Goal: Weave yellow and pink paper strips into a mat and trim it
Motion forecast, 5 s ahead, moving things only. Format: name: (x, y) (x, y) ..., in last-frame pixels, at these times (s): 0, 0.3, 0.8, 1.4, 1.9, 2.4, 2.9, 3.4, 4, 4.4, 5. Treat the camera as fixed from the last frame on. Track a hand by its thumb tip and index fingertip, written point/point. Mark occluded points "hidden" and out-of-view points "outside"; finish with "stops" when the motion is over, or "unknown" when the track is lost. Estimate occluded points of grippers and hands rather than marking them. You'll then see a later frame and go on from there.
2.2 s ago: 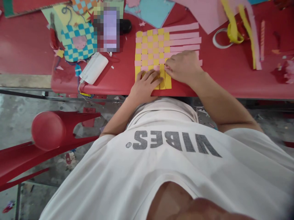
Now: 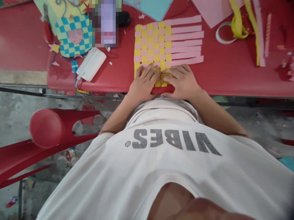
yellow and pink woven paper mat: (159, 50) (159, 47) (158, 40) (160, 40) (161, 45) (160, 46) (159, 48) (160, 47) (161, 46) (161, 45) (158, 47)
left hand: (162, 93)/(164, 72) (162, 96)/(163, 74) (158, 84)/(161, 73) (155, 80)/(160, 72) (153, 78)/(154, 73) (163, 91)/(165, 82) (163, 90)/(166, 81) (164, 90)/(166, 81) (163, 92)/(162, 80) (145, 82)/(142, 75) (148, 91)/(147, 83)
right hand: (159, 95)/(160, 82) (160, 91)/(161, 87) (163, 81)/(162, 81) (168, 75)/(165, 76) (170, 76)/(168, 74) (176, 76)/(174, 67) (172, 74)/(170, 66) (167, 74)/(168, 67) (165, 74)/(166, 67) (160, 75)/(160, 71) (142, 75)/(141, 74)

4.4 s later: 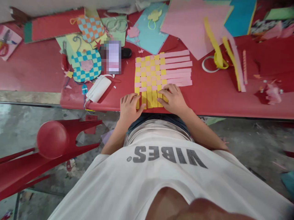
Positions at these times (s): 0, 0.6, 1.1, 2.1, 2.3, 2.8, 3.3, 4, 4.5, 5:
left hand: (144, 104)/(141, 97) (147, 110)/(146, 102) (145, 108)/(145, 102) (130, 83)/(134, 74) (131, 82)/(134, 77) (138, 84)/(139, 79) (163, 76)/(166, 62) (164, 80)/(163, 64) (166, 82)/(166, 68) (166, 83)/(165, 71)
right hand: (156, 98)/(157, 93) (141, 97)/(141, 94) (142, 97)/(142, 92) (162, 91)/(163, 82) (162, 91)/(162, 84) (201, 79)/(204, 72) (161, 113)/(161, 98) (160, 113)/(160, 100) (170, 54)/(167, 54) (171, 55)/(169, 55)

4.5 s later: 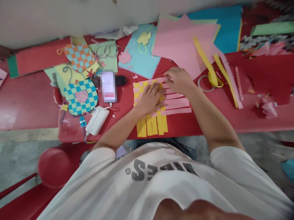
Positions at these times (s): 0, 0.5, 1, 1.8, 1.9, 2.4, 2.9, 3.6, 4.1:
yellow paper strip: (205, 60) (205, 60) (205, 56) (190, 71) (190, 71) (183, 71) (184, 64) (182, 81) (180, 77)
right hand: (166, 78)/(162, 76) (167, 77)/(164, 76) (207, 69)/(215, 58) (197, 75)/(196, 67) (196, 77)/(196, 71) (192, 76)/(191, 75) (192, 69)/(190, 71) (191, 80)/(188, 80) (190, 76)/(187, 77)

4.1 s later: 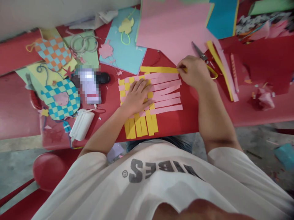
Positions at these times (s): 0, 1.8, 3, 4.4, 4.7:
yellow paper strip: (169, 70) hidden (172, 70) (168, 73) (163, 87)

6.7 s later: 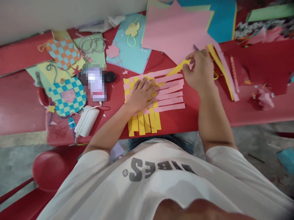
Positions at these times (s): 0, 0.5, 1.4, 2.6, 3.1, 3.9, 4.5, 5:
yellow paper strip: (176, 70) (175, 71) (175, 71) (171, 67) (171, 67) (177, 71) (177, 74) (177, 74)
left hand: (156, 99)/(158, 88) (156, 99)/(158, 87) (156, 99)/(155, 81) stops
right hand: (180, 66)/(181, 60) (174, 96)/(175, 92) (158, 90)/(155, 88) (163, 86)/(165, 87) (171, 86)/(177, 86) (180, 87)/(180, 75) (180, 83)/(182, 83) (180, 80)/(183, 82)

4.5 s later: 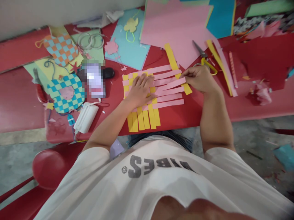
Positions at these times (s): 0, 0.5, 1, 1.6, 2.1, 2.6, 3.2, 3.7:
yellow paper strip: (176, 70) (175, 70) (174, 66) (175, 67) (175, 76) (172, 79) (169, 83) (161, 90)
right hand: (178, 78)/(181, 79) (179, 76)/(182, 78) (183, 84)/(176, 70) (179, 87)/(175, 77) (179, 93)/(174, 82) (180, 94)/(177, 78) (177, 106)/(180, 99) (168, 110)/(175, 108)

